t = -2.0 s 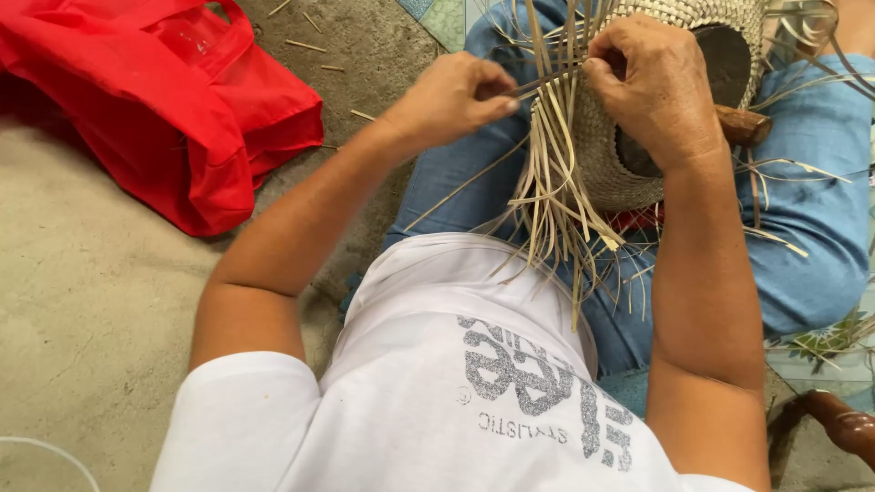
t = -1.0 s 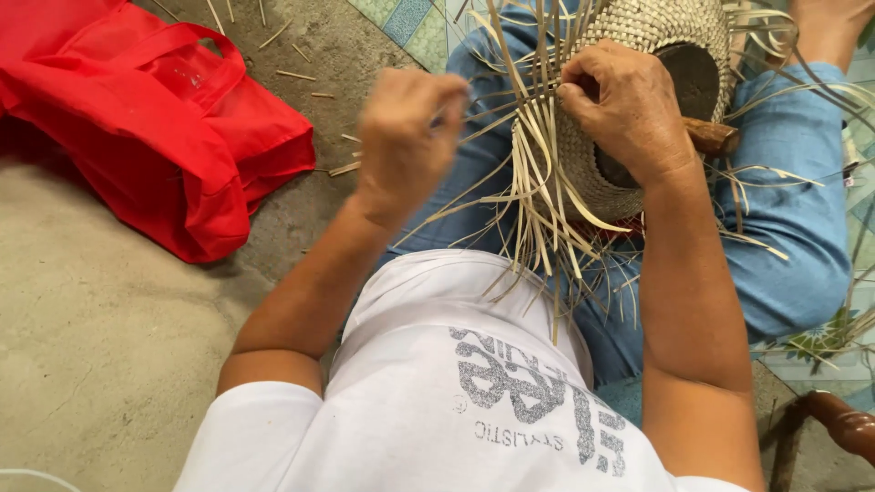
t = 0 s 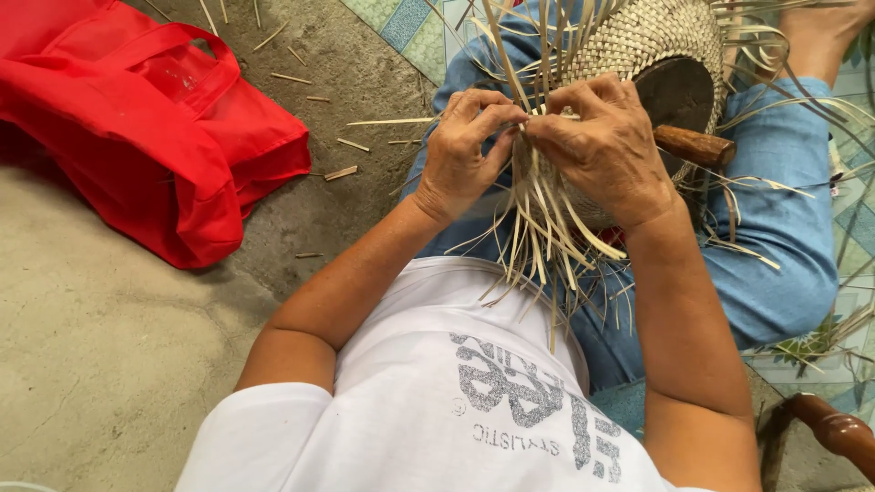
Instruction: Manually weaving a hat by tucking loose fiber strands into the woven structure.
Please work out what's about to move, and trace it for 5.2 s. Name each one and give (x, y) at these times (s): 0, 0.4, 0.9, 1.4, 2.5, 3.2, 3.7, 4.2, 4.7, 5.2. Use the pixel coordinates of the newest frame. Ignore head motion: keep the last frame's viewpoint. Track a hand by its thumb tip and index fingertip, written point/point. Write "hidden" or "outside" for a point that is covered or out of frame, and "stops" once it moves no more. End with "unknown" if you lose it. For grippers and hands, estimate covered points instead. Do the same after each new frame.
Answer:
left hand: (515, 131)/(522, 115) (525, 147)/(528, 116) (531, 141)/(539, 126) (505, 94)/(508, 75) (510, 105)/(504, 104) (500, 91)/(506, 79) outside (514, 126)/(524, 119) (521, 118)/(528, 110) (536, 127)/(527, 116)
right hand: (533, 137)/(532, 131) (542, 113)/(540, 107) (552, 109)/(550, 100) (520, 106)/(517, 94) (529, 105)/(527, 102) (525, 118)/(522, 113) (531, 110)/(529, 111) (557, 123)/(556, 107) (551, 111)/(554, 95) (544, 111)/(546, 103)

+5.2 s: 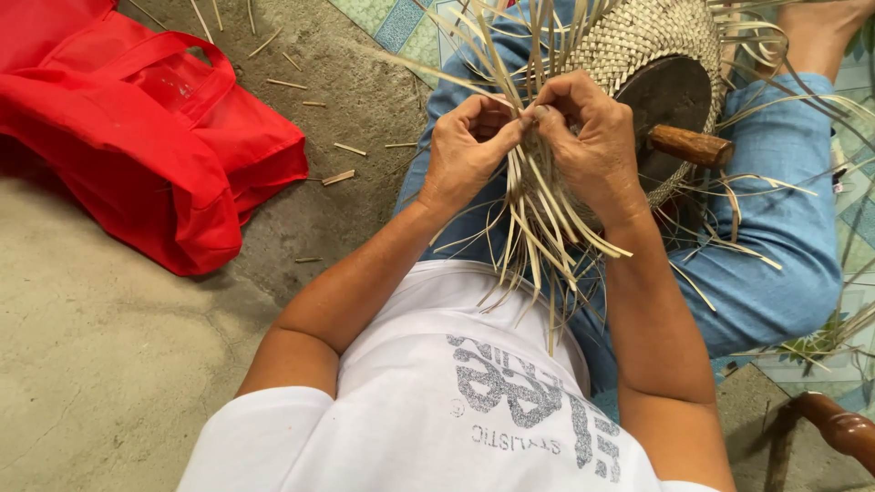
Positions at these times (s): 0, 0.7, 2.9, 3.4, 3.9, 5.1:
left hand: (527, 129)/(518, 119) (509, 106)/(509, 118) (475, 110)/(481, 80) (510, 118)/(509, 117) (516, 120)/(515, 123) (502, 131)/(498, 134)
right hand: (534, 113)/(536, 105) (542, 152)/(542, 144) unknown

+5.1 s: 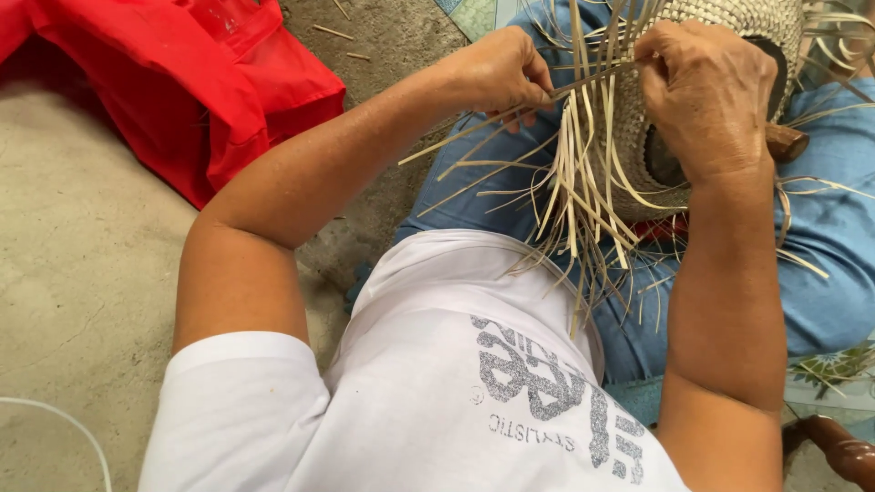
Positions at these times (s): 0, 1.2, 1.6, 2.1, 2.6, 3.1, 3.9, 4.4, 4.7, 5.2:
woven straw hat on a wooden mold: (686, 104) (709, 95) (689, 115) (690, 108) (683, 105) (684, 104) (691, 102) (699, 106) stops
left hand: (553, 106)/(548, 109) (578, 86)/(585, 82) (568, 104)/(572, 102) (575, 105)/(576, 97) (575, 102)/(582, 96) (575, 99)/(578, 96) (573, 97)/(579, 91) (579, 99)/(586, 88) (581, 95)/(585, 96) (588, 98)/(596, 86)
right hand: (655, 52)/(647, 57) (677, 55)/(678, 49) outside (596, 131)/(623, 113) (615, 114)/(618, 85) (619, 118)/(614, 84) (595, 114)/(576, 107) (601, 86)/(596, 71) (601, 119)/(593, 106) (607, 75)/(605, 69)

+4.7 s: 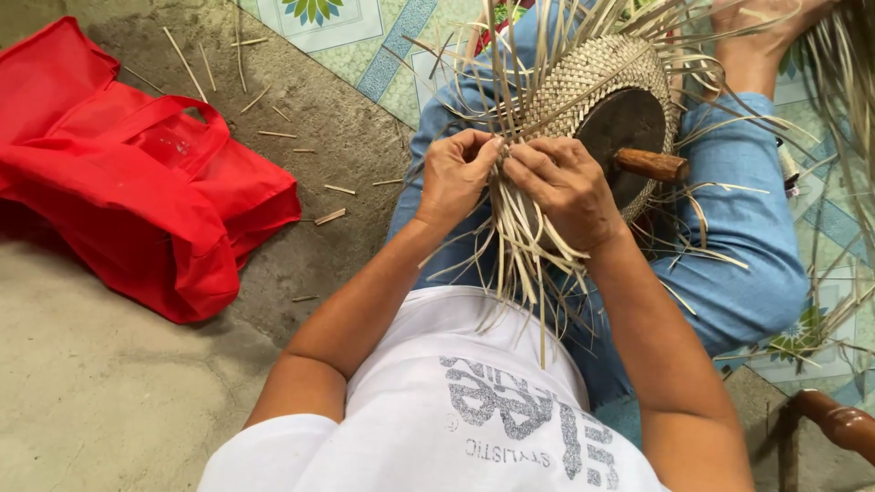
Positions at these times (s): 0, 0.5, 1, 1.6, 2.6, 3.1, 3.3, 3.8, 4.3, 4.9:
woven straw hat on a wooden mold: (592, 137) (592, 140) (597, 141) (602, 142) (600, 151) (601, 157) (600, 155) (606, 158) (598, 147) (589, 156)
left hand: (497, 146)/(501, 146) (502, 148)/(505, 138) (509, 146)/(504, 153) (510, 140)/(511, 140) (517, 140)/(507, 154) (520, 135)/(517, 150) (517, 134)/(516, 147) (518, 136)/(519, 146) (532, 154)/(524, 146) (545, 203)/(522, 189)
right hand: (511, 166)/(501, 157) (508, 129)/(505, 124) (515, 133)/(503, 128) (523, 151)/(529, 144) (568, 267)/(564, 260) (589, 283)/(585, 273) (591, 281)/(585, 274) (605, 290)/(592, 290) unknown

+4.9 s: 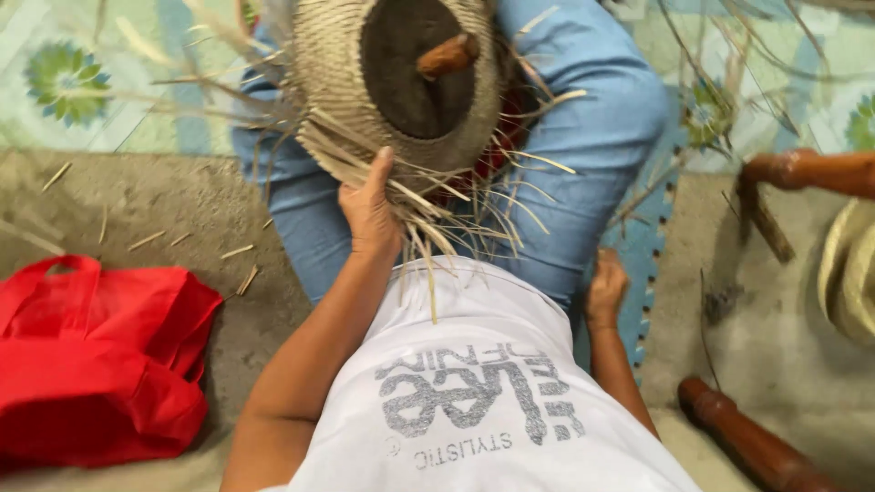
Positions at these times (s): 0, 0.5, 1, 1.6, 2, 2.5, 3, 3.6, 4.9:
woven straw hat on a wooden mold: (396, 82) (393, 96) (389, 73) (388, 76) (388, 73) (375, 73) (366, 79) (375, 82) (368, 83)
left hand: (387, 155)/(366, 153) (367, 172)/(374, 149) (393, 215)/(367, 150) (341, 103)/(332, 75) (342, 120)/(322, 78) (326, 142)/(312, 127) (291, 141)/(320, 160) (320, 136)/(319, 130) (311, 170)/(309, 165)
right hand: (606, 255)/(596, 251) (353, 235)/(350, 148) (444, 195)/(422, 154) (421, 215)/(416, 196) (390, 222)/(411, 186) (417, 34)/(419, 36) (425, 53)/(418, 67) (371, 208)/(369, 201) (241, 305)/(233, 304)

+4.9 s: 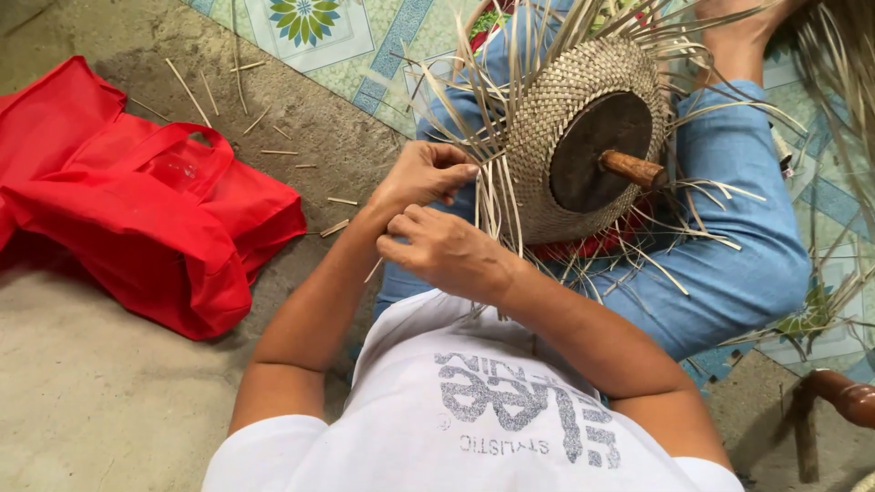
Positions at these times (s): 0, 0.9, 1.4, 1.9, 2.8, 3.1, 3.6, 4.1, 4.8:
woven straw hat on a wooden mold: (585, 142) (562, 137) (569, 137) (574, 141) (576, 143) (577, 140) stops
left hand: (472, 176)/(470, 170) (456, 165)/(473, 160) (478, 165)/(482, 156) (476, 164)/(483, 159) (485, 157)/(488, 152) (484, 150)/(483, 153) (489, 157)/(494, 161) (489, 156)/(495, 147) (497, 154)/(498, 160)
right hand: (389, 247)/(382, 242) (470, 148)/(468, 146) (473, 145)/(468, 148) (473, 133)/(468, 128) (482, 131)/(470, 117) (497, 173)/(487, 170) (490, 135)/(485, 127) (496, 142)/(492, 125) (490, 108)/(483, 109)

